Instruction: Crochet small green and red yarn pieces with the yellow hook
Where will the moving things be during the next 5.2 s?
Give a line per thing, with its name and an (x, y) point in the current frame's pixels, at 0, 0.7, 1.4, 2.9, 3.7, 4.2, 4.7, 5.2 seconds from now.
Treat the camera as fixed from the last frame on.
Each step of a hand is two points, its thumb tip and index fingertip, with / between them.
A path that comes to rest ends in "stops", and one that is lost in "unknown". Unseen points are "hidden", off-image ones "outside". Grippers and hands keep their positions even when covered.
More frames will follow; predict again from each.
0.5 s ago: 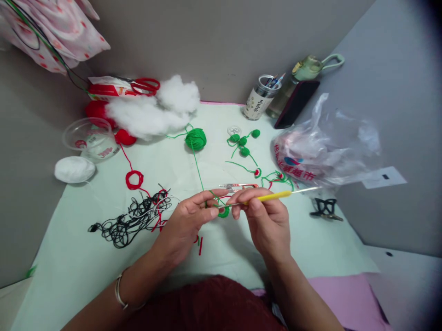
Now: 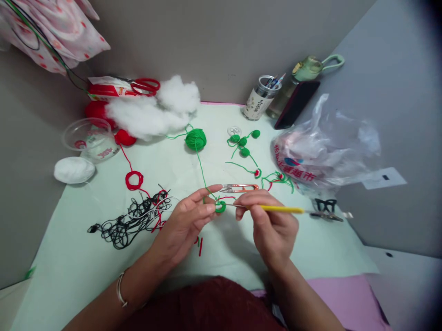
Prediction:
yellow-handled crochet hook: (280, 209) (274, 204) (258, 206) (255, 210) (257, 205) (263, 201) (270, 215) (276, 199)
small green crochet piece: (220, 207) (223, 213) (225, 210) (221, 202) (224, 199) (223, 202) stops
left hand: (221, 204)/(223, 187) (223, 209)/(229, 197) (228, 207)/(226, 191) (225, 195)/(224, 179) (225, 197)/(222, 182) (225, 201)/(218, 174) (221, 198)/(217, 176) (221, 197)/(219, 179)
right hand: (250, 205)/(238, 201) (251, 203)/(241, 204) (227, 205)/(225, 203) (223, 202)/(226, 202) (226, 198)/(231, 197) (234, 198)/(232, 194) (236, 208)/(224, 202) (254, 196)/(241, 198)

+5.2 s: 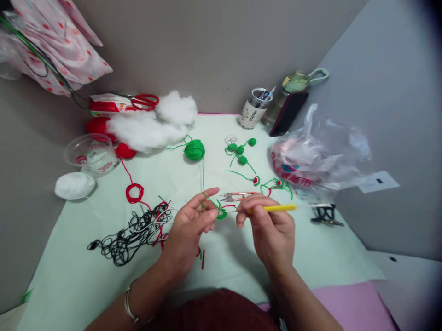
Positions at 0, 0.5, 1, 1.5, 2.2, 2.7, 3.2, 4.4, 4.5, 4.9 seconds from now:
yellow-handled crochet hook: (274, 209) (247, 243) (271, 217) (268, 225) (267, 235) (275, 216) (266, 203) (262, 214) stops
left hand: (221, 208)/(218, 189) (225, 210)/(226, 193) (224, 210)/(225, 200) (226, 211)/(220, 188) (223, 210)/(225, 194) (221, 209)/(225, 197) (224, 213)/(228, 199) (228, 218)/(229, 199) (226, 215)/(227, 197) (229, 218)/(229, 199)
right hand: (253, 206)/(240, 209) (229, 216)/(218, 210) (242, 209)/(231, 209) (239, 214)/(229, 210) (237, 219)/(226, 214) (246, 209)/(235, 207) (250, 204)/(236, 209) (238, 212)/(229, 215) (242, 210)/(231, 212) (241, 212)/(229, 214)

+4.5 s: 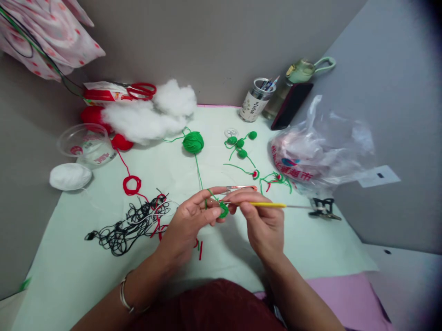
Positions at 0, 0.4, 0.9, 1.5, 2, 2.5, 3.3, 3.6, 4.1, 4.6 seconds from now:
yellow-handled crochet hook: (266, 205) (264, 204) (260, 237) (239, 243) (262, 205) (254, 240) (261, 205) (268, 200) (268, 196) (270, 196)
left hand: (225, 207)/(226, 189) (227, 209)/(228, 191) (220, 202)/(219, 185) (224, 205)/(222, 184) (223, 208)/(227, 193) (221, 202)/(224, 189) (223, 208)/(226, 193) (218, 203)/(222, 189) (221, 204)/(220, 186) (218, 201)/(222, 193)
right hand: (241, 201)/(229, 203) (239, 204)/(227, 206) (228, 217)/(214, 214) (222, 213)/(212, 208) (237, 201)/(227, 204) (231, 216)/(219, 210) (240, 203)/(228, 205) (246, 200)/(232, 203) (246, 198)/(231, 200) (252, 195)/(239, 197)

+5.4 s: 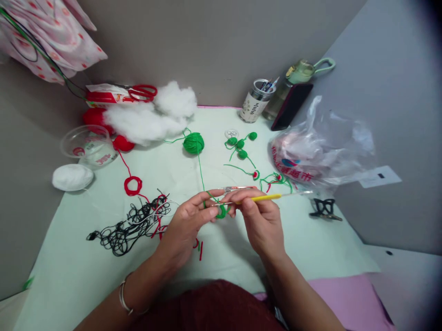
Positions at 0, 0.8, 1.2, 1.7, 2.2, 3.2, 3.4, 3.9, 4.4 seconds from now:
yellow-handled crochet hook: (262, 198) (256, 224) (268, 197) (266, 224) (254, 222) (263, 231) (259, 231) (271, 208) (265, 196)
left hand: (222, 207)/(224, 193) (223, 207)/(217, 184) (220, 205)/(222, 193) (219, 205)/(217, 185) (222, 206)/(215, 182) (220, 205)/(219, 186) (220, 203)/(224, 190) (219, 203)/(224, 194) (222, 207)/(226, 195)
right hand: (242, 199)/(231, 202) (226, 209)/(217, 204) (251, 195)/(238, 198) (234, 214)/(221, 209) (227, 208)/(217, 205) (230, 216)/(218, 210) (233, 213)/(221, 206) (242, 202)/(231, 200) (249, 197)/(236, 202)

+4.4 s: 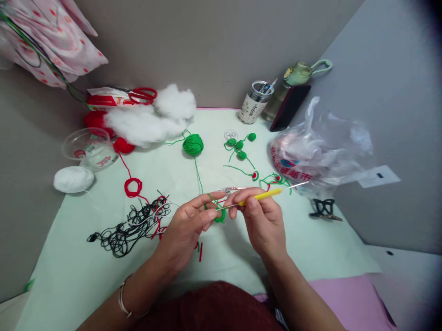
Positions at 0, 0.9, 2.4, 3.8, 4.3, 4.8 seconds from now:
yellow-handled crochet hook: (263, 196) (251, 235) (255, 226) (267, 210) (272, 205) (267, 206)
small green crochet piece: (220, 215) (219, 210) (221, 213) (215, 209) stops
left hand: (221, 208)/(225, 196) (222, 206)/(223, 191) (221, 205)/(219, 186) (218, 204)/(212, 205) stops
right hand: (247, 198)/(234, 202) (227, 212)/(216, 206) (231, 210)/(220, 204) (241, 204)/(230, 204) (247, 201)/(236, 201) (243, 202)/(231, 203)

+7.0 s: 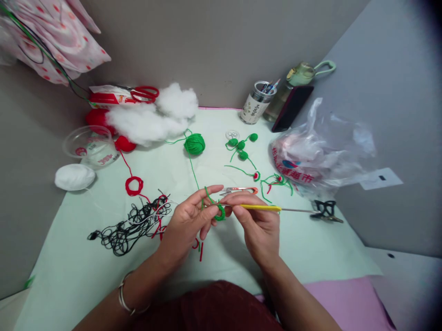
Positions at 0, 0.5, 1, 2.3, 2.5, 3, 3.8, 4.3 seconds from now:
yellow-handled crochet hook: (259, 208) (255, 203) (264, 199) (264, 217) (268, 208) (259, 207) (268, 200) (265, 234)
left hand: (222, 203)/(223, 187) (227, 210)/(223, 184) (224, 207)/(222, 186) (223, 205)/(230, 190) (218, 202)/(227, 189) (227, 212)/(229, 196) (222, 206)/(219, 190) (217, 209)/(217, 199)
right hand: (232, 205)/(226, 205) (231, 203)/(226, 201) (244, 204)/(237, 205) (234, 209)/(227, 203) (242, 205)/(234, 203) (236, 206)/(228, 206) (247, 201)/(238, 202) (235, 219)/(222, 219)

